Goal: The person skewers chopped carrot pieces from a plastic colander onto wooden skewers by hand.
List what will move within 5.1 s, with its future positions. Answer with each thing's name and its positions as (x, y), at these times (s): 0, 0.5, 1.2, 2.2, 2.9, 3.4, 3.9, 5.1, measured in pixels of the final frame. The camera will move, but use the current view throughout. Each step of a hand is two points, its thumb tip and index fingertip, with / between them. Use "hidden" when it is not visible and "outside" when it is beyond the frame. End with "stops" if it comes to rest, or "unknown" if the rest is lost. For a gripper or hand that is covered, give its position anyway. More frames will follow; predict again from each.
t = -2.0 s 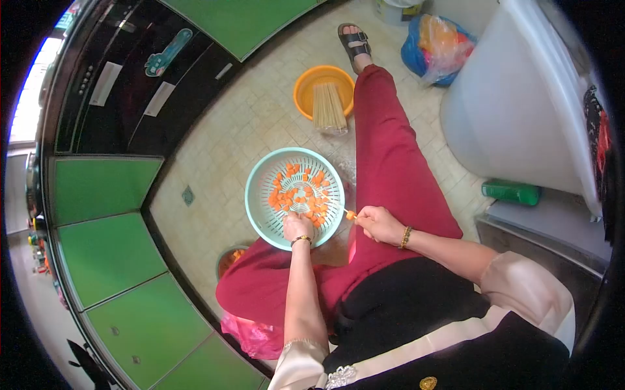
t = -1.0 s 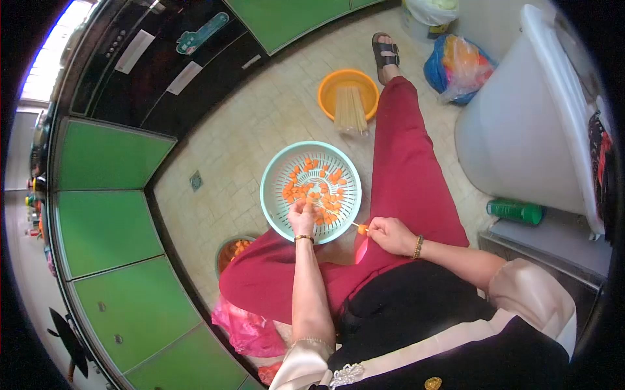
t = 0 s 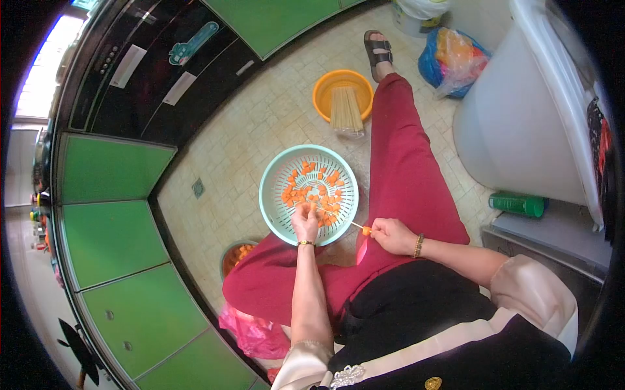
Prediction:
wooden skewer with carrot pieces: (358, 227) (343, 229) (341, 236) (334, 247) (343, 251) (348, 237) (323, 224) (335, 220)
carrot piece: (309, 206) (301, 207) (308, 205) (301, 203) (307, 205) (325, 203) (291, 208) (329, 208)
left hand: (313, 207)/(313, 206) (290, 203)/(308, 201) (295, 199)/(311, 199) (292, 199)/(305, 196) (296, 200)/(308, 201) (310, 198)/(330, 197) (280, 206)/(292, 205) (318, 202)/(335, 202)
right hand: (374, 233)/(378, 235) (363, 238)/(368, 241) (356, 244)/(359, 247) (315, 233)/(320, 238) (318, 228)/(322, 234) (327, 213)/(330, 219) (340, 223)/(344, 232) (346, 227)/(349, 230)

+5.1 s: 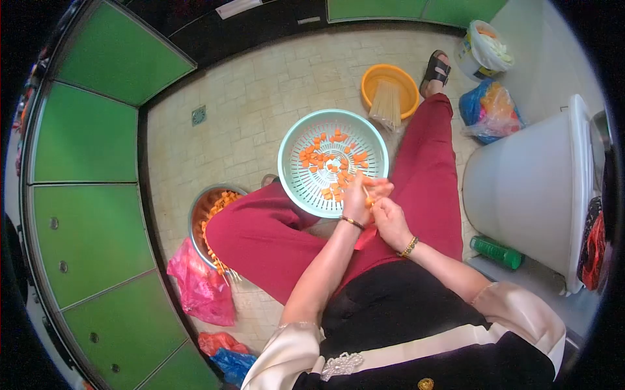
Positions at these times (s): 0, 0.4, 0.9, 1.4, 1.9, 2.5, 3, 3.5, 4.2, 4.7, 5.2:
wooden skewer with carrot pieces: (367, 196) (365, 189) (367, 188) (369, 183) (371, 179) (375, 177) (387, 177) (378, 194) (385, 213) (390, 218) (390, 215)
carrot piece: (365, 181) (363, 182) (353, 176) (365, 179) (368, 174) (374, 175) (385, 174) (375, 192) (386, 214) (391, 218) (391, 216)
left hand: (357, 171)/(373, 178) (351, 171)/(372, 180) (341, 167)/(363, 173) (322, 169)/(321, 171) (336, 160)/(329, 164) (335, 142)/(333, 135) (345, 136)/(342, 138) (337, 161)/(337, 161) (332, 168)/(344, 168) (329, 173)/(338, 170) (332, 171)/(338, 169)
right hand: (376, 206)/(376, 211) (373, 200)/(372, 209) (382, 198)/(382, 203) (390, 198)/(389, 202) (386, 198)/(385, 200) (388, 197)/(387, 200) (394, 194)/(393, 197) (393, 209)/(390, 214) (405, 231)/(402, 234) (409, 233)/(408, 237) (408, 230)/(408, 235)

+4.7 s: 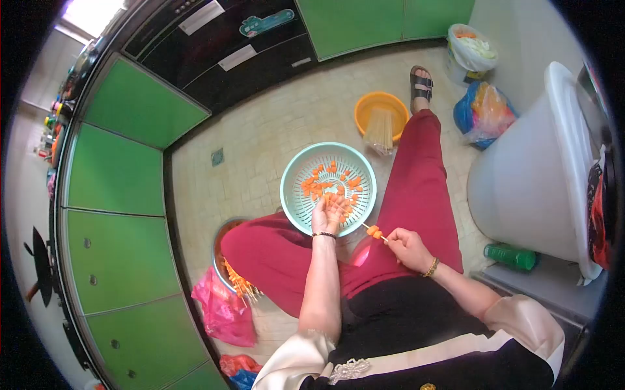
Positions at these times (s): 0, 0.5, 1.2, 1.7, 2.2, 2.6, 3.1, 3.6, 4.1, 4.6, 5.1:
wooden skewer with carrot pieces: (370, 230) (371, 227) (371, 227) (369, 229) (365, 229) (367, 229) (366, 222) (365, 238) (358, 233) (356, 228) (347, 215)
carrot piece: (371, 230) (372, 228) (372, 228) (371, 230) (367, 232) (369, 233) (371, 227) (366, 240) (357, 233) (356, 227) (345, 213)
carrot piece: (328, 198) (330, 196) (332, 196) (334, 193) (332, 191) (334, 193) (326, 189) (333, 190) (330, 186) (339, 187) (322, 191)
left hand: (322, 198)/(331, 195) (324, 196)/(331, 194) (327, 195)/(332, 192) (327, 190)/(337, 191) (325, 189)/(334, 190) (328, 190)/(336, 190) (319, 187)/(328, 186) (325, 185)/(336, 187) (321, 182)/(332, 183) (331, 184)/(346, 185) (313, 189)/(325, 189)
right hand: (389, 242)/(390, 246) (390, 240)/(391, 244) (388, 239)/(389, 243) (385, 242)/(388, 246) (378, 241)/(382, 245) (379, 243)/(383, 245) (381, 221)/(386, 233) (344, 209)/(350, 217) (339, 201)/(345, 207) (339, 196)/(343, 202) (359, 216)/(358, 229)

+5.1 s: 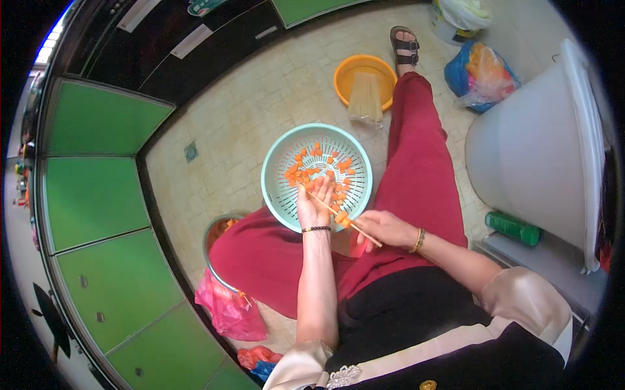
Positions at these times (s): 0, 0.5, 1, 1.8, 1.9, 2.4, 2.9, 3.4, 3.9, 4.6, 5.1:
wooden skewer with carrot pieces: (343, 218) (350, 219) (353, 214) (362, 212) (362, 212) (364, 214) (358, 198) (359, 199) (363, 208) (354, 218) (355, 218)
carrot piece: (341, 216) (353, 222) (354, 215) hidden hidden hidden hidden hidden hidden hidden hidden
carrot piece: (309, 186) (318, 189) (335, 188) (356, 202) (356, 202) (361, 208) (358, 197) (359, 198) (363, 208) (358, 220) (359, 220)
left hand: (298, 186)/(313, 184) (308, 185)/(322, 187) (330, 184)/(342, 187) (348, 192)/(357, 199) (349, 193)/(358, 199) (355, 195)/(362, 199) (344, 184)/(356, 183) (321, 203)/(316, 202) (318, 195)/(312, 197) (306, 188)/(308, 186) (307, 187)/(309, 186)
right hand: (357, 221)/(357, 232) (363, 231)/(365, 237) (364, 224)/(367, 229) (371, 220)/(372, 225) (371, 220)/(372, 226) (372, 220)/(373, 227) (370, 210)/(370, 217) (374, 213)/(375, 222) (382, 222)/(383, 229) (379, 234)/(382, 238) (379, 234)/(385, 239)

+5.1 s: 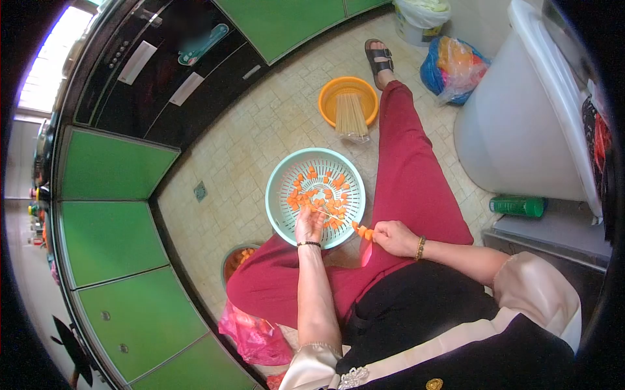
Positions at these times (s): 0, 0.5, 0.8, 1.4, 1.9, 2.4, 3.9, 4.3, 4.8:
wooden skewer with carrot pieces: (351, 224) (353, 224) (346, 225) (350, 224) (348, 231) (352, 227) (364, 201) (364, 199) (359, 205)
carrot piece: (354, 225) (357, 226) (350, 226) (353, 225) (350, 231) (350, 225) (364, 200) (363, 198) (359, 204)
carrot piece: (311, 207) (315, 204) (306, 208) (311, 205) (311, 207) (330, 207) (358, 194) (357, 193) (353, 199)
left hand: (306, 205)/(308, 205) (313, 207)/(311, 206) (296, 202)/(312, 204) (304, 200)/(312, 204) (302, 201)/(313, 203) (325, 199)/(336, 206) (312, 212)/(313, 213) (345, 209)/(341, 209) (325, 199)/(325, 196)
right hand: (375, 235)/(382, 238) (376, 234)/(383, 239) (371, 236)/(375, 240) (371, 237)/(377, 242) (370, 242)/(377, 246) (368, 236)/(372, 239) (378, 215)/(379, 222) stops

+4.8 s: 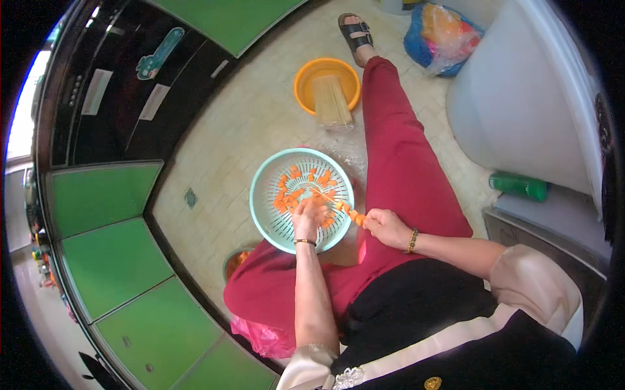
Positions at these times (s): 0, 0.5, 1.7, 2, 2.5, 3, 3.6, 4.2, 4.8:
wooden skewer with carrot pieces: (347, 210) (339, 224) (335, 237) stops
carrot piece: (346, 209) (340, 224) (339, 238) stops
carrot piece: (339, 205) (333, 221) (330, 236) stops
left hand: (311, 202)/(311, 198) (290, 206)/(296, 199) (283, 212)/(290, 204) (285, 212)/(293, 206) stops
right hand: (365, 221)/(370, 228) (363, 235)/(370, 240) (364, 246)/(372, 250) stops

